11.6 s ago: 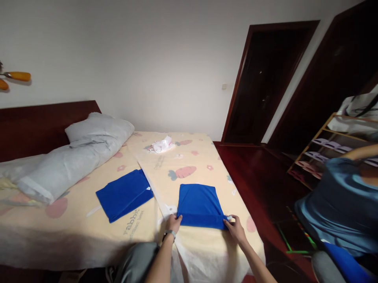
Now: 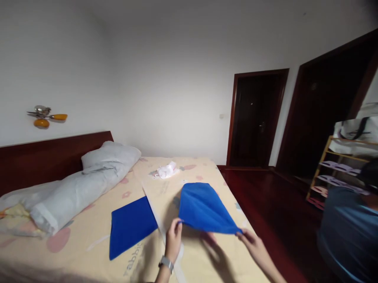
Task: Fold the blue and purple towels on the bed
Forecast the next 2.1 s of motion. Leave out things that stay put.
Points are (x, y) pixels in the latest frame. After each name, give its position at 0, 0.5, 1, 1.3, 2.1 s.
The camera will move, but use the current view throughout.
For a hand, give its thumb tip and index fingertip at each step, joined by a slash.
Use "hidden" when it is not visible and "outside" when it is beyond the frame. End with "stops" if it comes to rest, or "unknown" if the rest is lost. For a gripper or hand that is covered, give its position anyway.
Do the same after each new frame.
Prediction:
blue towel: (204, 209) (206, 237) stops
left hand: (182, 223)/(184, 221) (184, 282)/(183, 281) (185, 273)/(183, 278) (182, 279)/(180, 277) outside/(185, 279)
right hand: (238, 233)/(238, 237) outside (241, 279)/outside (241, 282)/outside outside

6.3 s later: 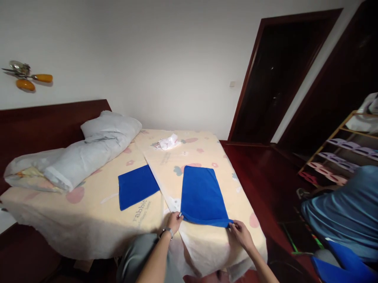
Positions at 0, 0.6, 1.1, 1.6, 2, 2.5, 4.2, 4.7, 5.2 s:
blue towel: (203, 197) (202, 195) (204, 205) (203, 200) (202, 197) (202, 197) (203, 200) (203, 208) (203, 203)
left hand: (182, 216)/(182, 218) (183, 211)/(182, 213) (182, 223)/(181, 217) (182, 221)/(182, 216) (181, 209)/(181, 215) (182, 210)/(180, 209) (183, 208)/(182, 213) unknown
right hand: (230, 223)/(229, 223) (227, 215)/(228, 223) (234, 229)/(233, 231) (228, 219)/(227, 222) (227, 214)/(227, 219) (227, 213)/(230, 215) (227, 213)/(229, 222) (232, 223)/(228, 224) (226, 215)/(228, 221)

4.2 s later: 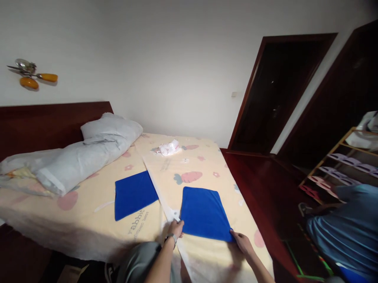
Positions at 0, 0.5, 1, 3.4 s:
blue towel: (204, 213) (205, 223) (204, 216) (207, 234)
right hand: (231, 229)/(232, 240) (236, 242)/(231, 242) (230, 231)/(231, 238) (234, 241)/(235, 241)

